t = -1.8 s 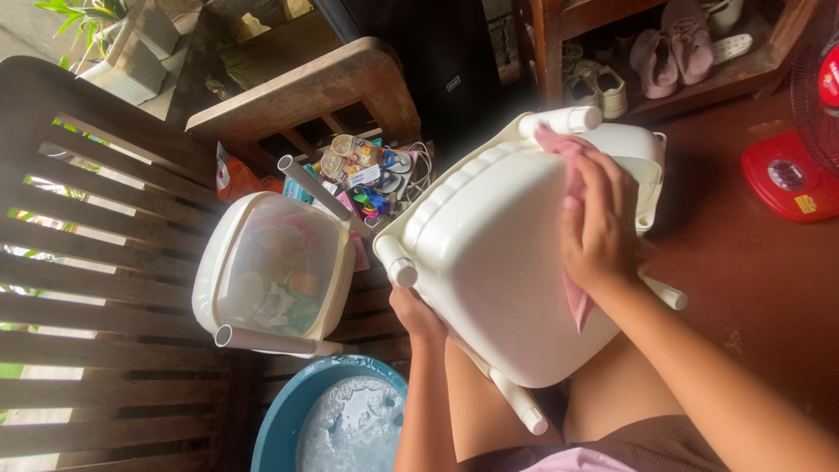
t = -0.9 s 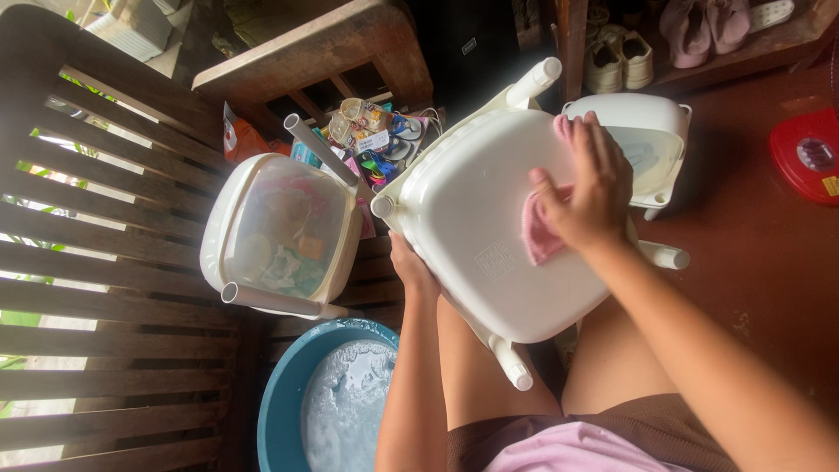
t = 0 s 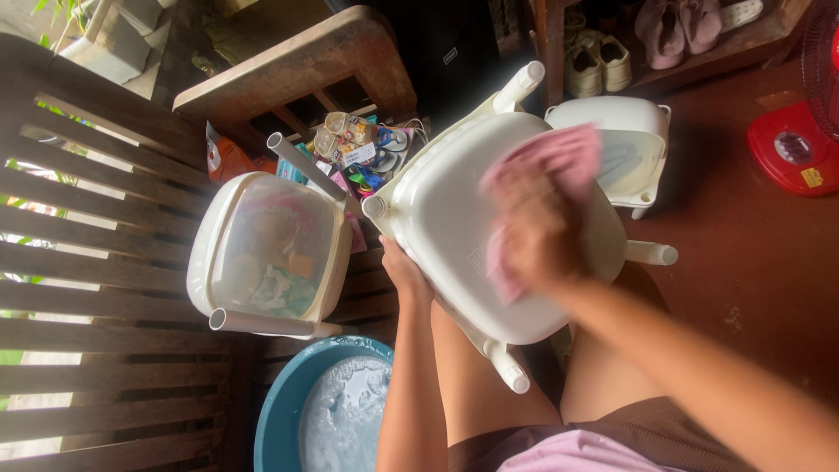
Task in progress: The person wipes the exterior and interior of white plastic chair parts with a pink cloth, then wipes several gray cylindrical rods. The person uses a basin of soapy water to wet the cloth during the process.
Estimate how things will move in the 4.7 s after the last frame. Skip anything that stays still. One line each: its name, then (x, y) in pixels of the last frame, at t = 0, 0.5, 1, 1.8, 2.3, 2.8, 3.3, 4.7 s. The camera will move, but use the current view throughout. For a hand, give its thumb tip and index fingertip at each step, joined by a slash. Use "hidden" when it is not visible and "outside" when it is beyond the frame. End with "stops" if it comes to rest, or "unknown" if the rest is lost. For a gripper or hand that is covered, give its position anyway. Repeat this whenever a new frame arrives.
white plastic tub with four legs: (501, 223) (507, 232) (501, 220) (525, 190) (511, 199) (495, 202) (507, 204) (553, 198)
pink cloth: (540, 184) (467, 193) (578, 271) (532, 258) (630, 241) (588, 223) (524, 253) (503, 169)
left hand: (384, 238)/(409, 224) (379, 231)/(405, 217) (379, 227)/(407, 221) (394, 187)/(425, 185) (394, 186)/(421, 188) (389, 197)/(419, 192) (387, 204)/(417, 199) (449, 146)/(475, 142)
right hand: (507, 216)/(498, 182) (442, 173)/(439, 159) (603, 232)/(616, 210) (494, 312)/(471, 288) (628, 238)/(607, 225) (600, 207)/(581, 175) (513, 292)/(508, 242) (502, 199)/(493, 165)

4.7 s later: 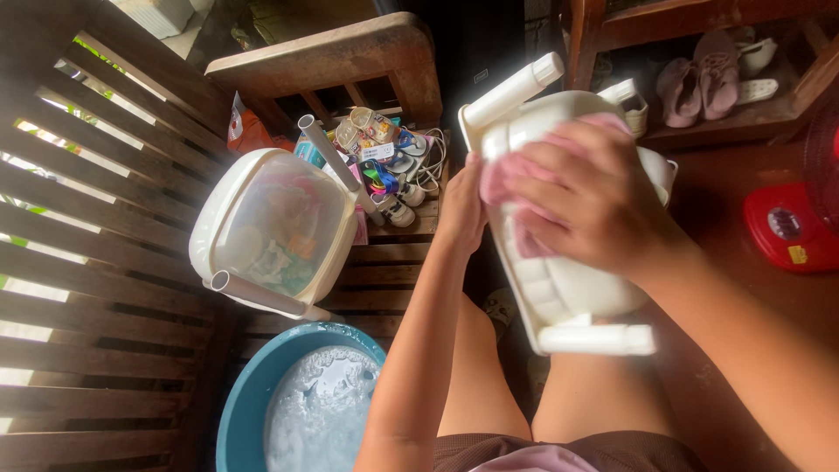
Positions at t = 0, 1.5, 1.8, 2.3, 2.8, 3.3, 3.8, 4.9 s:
white plastic tub with four legs: (564, 223) (529, 218) (530, 216) (527, 218) (530, 224) (557, 229) (572, 217) (590, 231)
pink cloth: (531, 184) (607, 260) (577, 265) (707, 245) (658, 296) (688, 95) (776, 41) (554, 146)
left hand: (475, 155)/(500, 155) (428, 182)/(456, 187) (428, 185)/(452, 191) (416, 189)/(444, 191) (418, 186)/(450, 188) (435, 176)/(470, 184) (454, 166)/(482, 194) (478, 173)/(515, 192)
right hand: (524, 211)/(522, 177) (605, 280)/(589, 253) (550, 311)/(554, 275) (720, 228)/(721, 199) (677, 262)/(675, 279) (698, 108)/(715, 79) outside/(791, 26) (525, 209)/(530, 178)

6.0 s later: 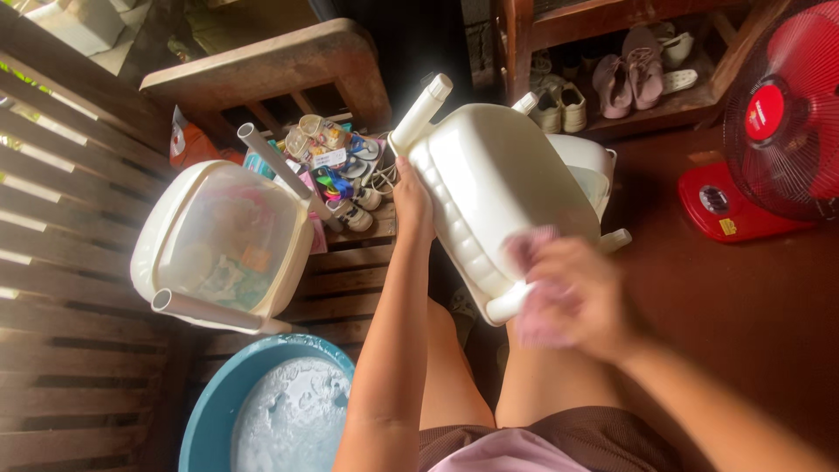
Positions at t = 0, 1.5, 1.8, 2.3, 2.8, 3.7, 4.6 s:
white plastic tub with four legs: (498, 203) (500, 213) (491, 209) (484, 218) (503, 231) (479, 164) (382, 278)
pink cloth: (540, 288) (510, 289) (588, 310) (608, 252) (639, 241) hidden (343, 263)
left hand: (399, 158)/(432, 173) (388, 188)/(418, 194) (380, 190)/(414, 201) (382, 194)/(407, 203) (373, 207)/(412, 201) (366, 256)/(360, 220) (300, 354)/(292, 362)
right hand: (546, 288)/(547, 280) (521, 309)/(518, 274) (596, 310)/(589, 309) (608, 245)/(618, 226) (627, 204)/(629, 200) (555, 205)/(549, 201) (340, 257)/(341, 224)

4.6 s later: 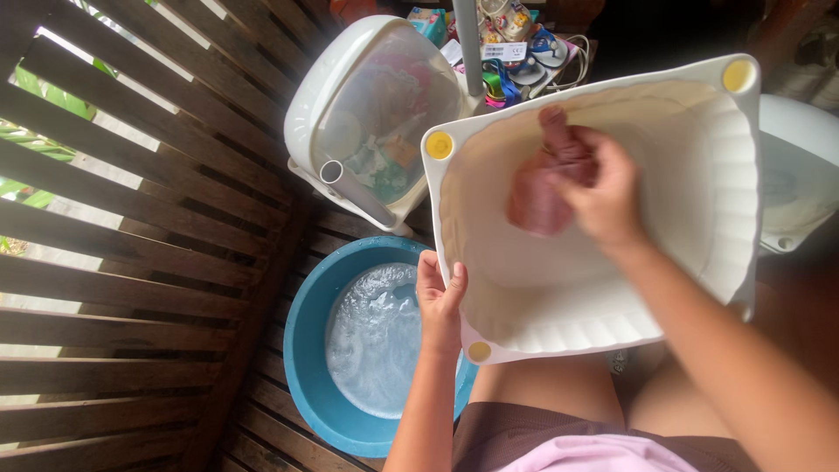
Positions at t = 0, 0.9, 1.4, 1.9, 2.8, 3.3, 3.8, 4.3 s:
white plastic tub with four legs: (593, 216) (650, 248) (622, 245) (640, 254) (657, 258) (655, 258) (645, 253) (645, 245)
pink cloth: (548, 181) (511, 272) (628, 309) (700, 192) (711, 306) (678, 195) (552, 316) (515, 350)
left hand: (462, 266)/(449, 271) (491, 268)/(479, 272) (506, 280)/(496, 260) (521, 276)/(517, 257) (533, 270)/(530, 253) (537, 248)/(517, 249) (509, 241)/(495, 248) (508, 224)/(495, 232)
right hand: (546, 173)/(567, 131) (519, 258)/(508, 237) (655, 316)/(617, 317) (735, 210)/(724, 194) (735, 323)/(702, 315) (693, 192)/(705, 164) (554, 324)/(538, 314) (537, 361)/(514, 356)

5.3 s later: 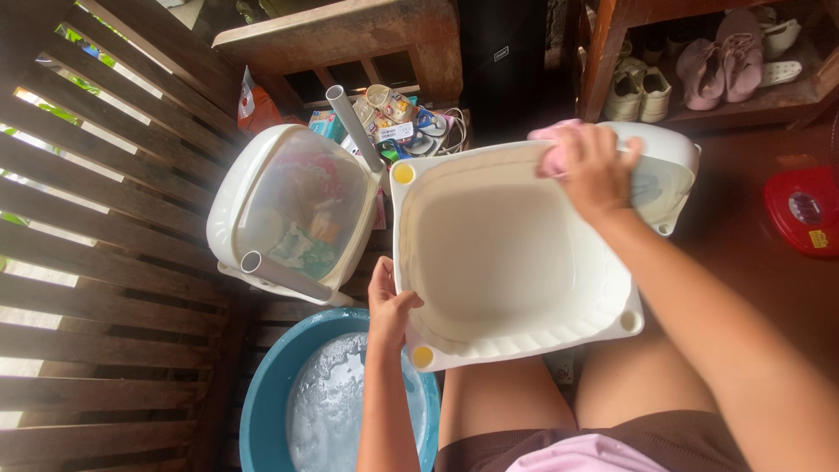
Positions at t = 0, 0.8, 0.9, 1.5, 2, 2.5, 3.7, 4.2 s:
white plastic tub with four legs: (514, 252) (509, 241) (505, 242) (512, 252) (511, 230) (455, 173) (611, 162) (546, 174)
pink cloth: (556, 147) (446, 205) (427, 244) (575, 231) (603, 357) (395, 459) hidden hidden
left hand: (417, 295)/(405, 275) (415, 287)/(404, 268) (412, 288)/(402, 269) (422, 285)/(410, 268) (416, 266)/(405, 249) (348, 222)/(354, 214) (522, 181)/(522, 170) (493, 197)/(491, 187)
right hand: (553, 162)/(551, 131) (440, 222)/(435, 211) (429, 261)/(421, 260) (583, 244)/(578, 245) (626, 361)/(559, 358) (348, 448)/(349, 416) (690, 163)/(695, 173) (683, 198)/(688, 197)

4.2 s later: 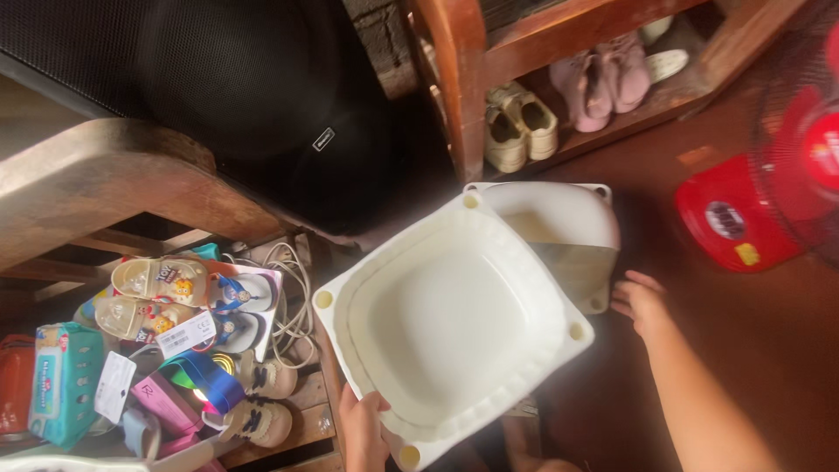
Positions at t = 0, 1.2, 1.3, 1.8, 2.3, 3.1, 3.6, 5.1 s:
white plastic tub with four legs: (448, 328) (454, 337) (457, 341) (441, 381) outside outside outside outside
white domed lid with translucent cover: (564, 239) (567, 258) (571, 250) (606, 230) (534, 292) (372, 432) (372, 431) (372, 390)
left hand: (382, 403)/(377, 374) (383, 402)/(380, 369) (380, 404)/(379, 374) (337, 449)/(333, 394) outside outside outside outside
right hand: (628, 284)/(633, 274) (546, 245)/(520, 215) (549, 234)/(523, 209) (641, 197)/(622, 164) unknown

